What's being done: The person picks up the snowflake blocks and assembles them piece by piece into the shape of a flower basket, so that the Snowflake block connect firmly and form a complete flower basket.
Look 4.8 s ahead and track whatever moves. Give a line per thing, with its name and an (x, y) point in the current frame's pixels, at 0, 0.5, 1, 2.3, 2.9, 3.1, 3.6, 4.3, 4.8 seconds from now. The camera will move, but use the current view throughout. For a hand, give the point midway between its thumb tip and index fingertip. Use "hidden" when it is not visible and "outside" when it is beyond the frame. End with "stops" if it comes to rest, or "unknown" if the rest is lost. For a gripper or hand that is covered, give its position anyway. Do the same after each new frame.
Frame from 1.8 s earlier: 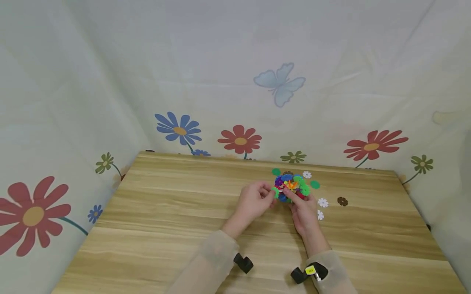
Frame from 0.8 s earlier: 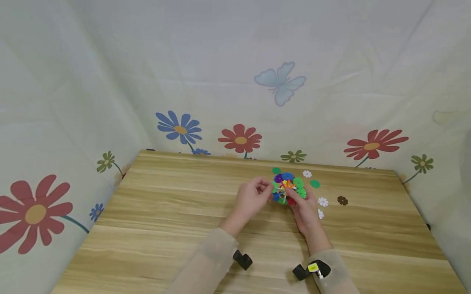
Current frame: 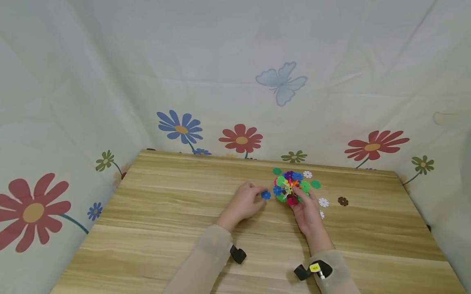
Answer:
blue snowflake block: (266, 195) (263, 198) (272, 187) (279, 189) (280, 190) (280, 189) (281, 189) (278, 189) (282, 184)
left hand: (261, 194) (259, 198) (266, 187) (272, 189) (273, 189) (274, 189) (273, 190) (272, 189) (273, 185)

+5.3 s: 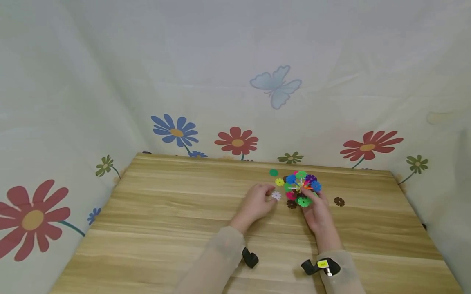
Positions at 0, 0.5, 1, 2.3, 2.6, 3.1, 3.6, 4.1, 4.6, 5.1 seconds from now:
multicolored snowflake block basket: (302, 189) (300, 190) (295, 190) (294, 193) (293, 193) (297, 195) (303, 191) (301, 191) (290, 192) (283, 193)
blue snowflake block: (291, 179) (288, 180) (284, 179) (282, 183) (280, 183) (288, 182) (300, 177) (300, 177) (288, 178) (280, 179)
white snowflake block: (276, 195) (273, 198) (278, 189) (281, 194) (280, 193) (282, 191) (292, 182) (291, 181) (279, 184) (271, 185)
green snowflake block: (273, 172) (273, 172) (273, 172) (273, 172) (273, 172) (273, 172) (273, 172) (267, 184) (266, 189) (267, 191)
left hand: (270, 192) (268, 195) (271, 187) (273, 193) (273, 193) (274, 182) (268, 169) (264, 182) (262, 190) (262, 194)
right hand: (297, 182) (293, 183) (288, 184) (284, 187) (282, 187) (290, 187) (299, 183) (296, 184) (286, 186) (280, 188)

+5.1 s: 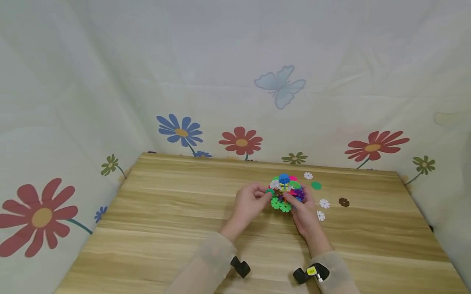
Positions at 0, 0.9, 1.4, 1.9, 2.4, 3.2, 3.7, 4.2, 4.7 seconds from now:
multicolored snowflake block basket: (286, 193) (285, 194) (267, 190) (248, 190) (238, 188) (232, 187) stops
blue snowflake block: (284, 179) (283, 180) (269, 177) (251, 178) (239, 176) (234, 175) stops
white snowflake block: (274, 185) (274, 185) (259, 177) (242, 178) (230, 177) (226, 176) stops
green snowflake block: (270, 191) (270, 192) (254, 184) (237, 182) (226, 183) (220, 181) stops
brown snowflake block: (295, 204) (295, 204) (295, 204) (295, 204) (295, 204) (295, 204) (296, 205) (294, 206) (285, 206)
left hand: (266, 193) (267, 195) (250, 185) (233, 184) (221, 182) (261, 180) (289, 195) (287, 203) (281, 206)
right hand: (283, 188) (279, 187) (271, 190) (255, 198) (242, 196) (296, 188) (322, 197) (318, 203) (316, 205)

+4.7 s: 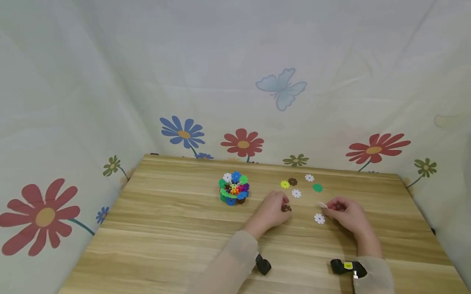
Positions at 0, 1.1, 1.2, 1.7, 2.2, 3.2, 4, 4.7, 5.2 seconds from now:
brown snowflake block: (286, 208) (281, 198) (282, 199) (283, 195) (286, 196) (291, 196) (292, 195) stops
white snowflake block: (322, 205) (299, 204) (297, 204) (295, 195) (294, 196) (299, 196) stops
left hand: (283, 208) (286, 198) (288, 200) (282, 192) (283, 194) (287, 194) (286, 193) stops
right hand: (317, 207) (296, 207) (293, 207) (289, 195) (288, 196) (293, 195) stops

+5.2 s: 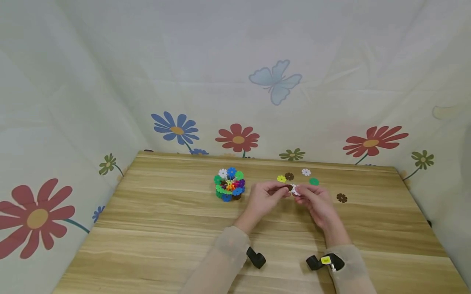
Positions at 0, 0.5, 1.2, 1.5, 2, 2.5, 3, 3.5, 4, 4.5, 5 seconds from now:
brown snowflake block: (288, 188) (288, 188) (290, 191) (295, 186) (300, 188) (294, 188) (289, 191) stops
white snowflake block: (295, 190) (294, 190) (295, 195) (302, 191) (306, 192) (301, 193) (298, 190) stops
yellow snowflake block: (281, 179) (281, 179) (281, 179) (281, 179) (282, 182) (277, 193) (280, 192) stops
left hand: (283, 186) (282, 187) (285, 190) (280, 185) (279, 180) (273, 192) (274, 187) (275, 188) (276, 190) stops

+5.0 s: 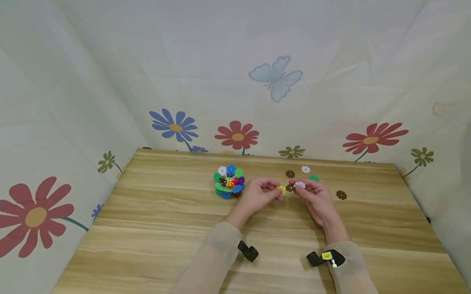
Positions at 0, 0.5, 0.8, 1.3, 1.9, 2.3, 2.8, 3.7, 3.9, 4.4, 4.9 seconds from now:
brown snowflake block: (290, 187) (291, 187) (291, 186) (293, 185) (315, 182) (311, 183) (300, 185) (296, 187) (296, 187) (299, 187) hidden
white snowflake block: (300, 185) (299, 185) (299, 185) (301, 184) (324, 182) (320, 186) (308, 188) (305, 190) (305, 190) (307, 191) (316, 191)
yellow snowflake block: (281, 189) (283, 189) (284, 188) (288, 188) (307, 182) (303, 182) (292, 183) (288, 185) (288, 185) (290, 185) (299, 182)
white snowflake block: hidden hidden hidden hidden (293, 185) (289, 190) (282, 187) (281, 187) (282, 187) (284, 186) (292, 184)
left hand: (277, 189) (278, 189) (279, 188) (283, 188) (288, 182) (283, 188) (275, 185) (276, 186) stops
right hand: (289, 184) (288, 184) (289, 185) (288, 185) (306, 178) (300, 180) (288, 182) (284, 184) (284, 185) (286, 183) (293, 183)

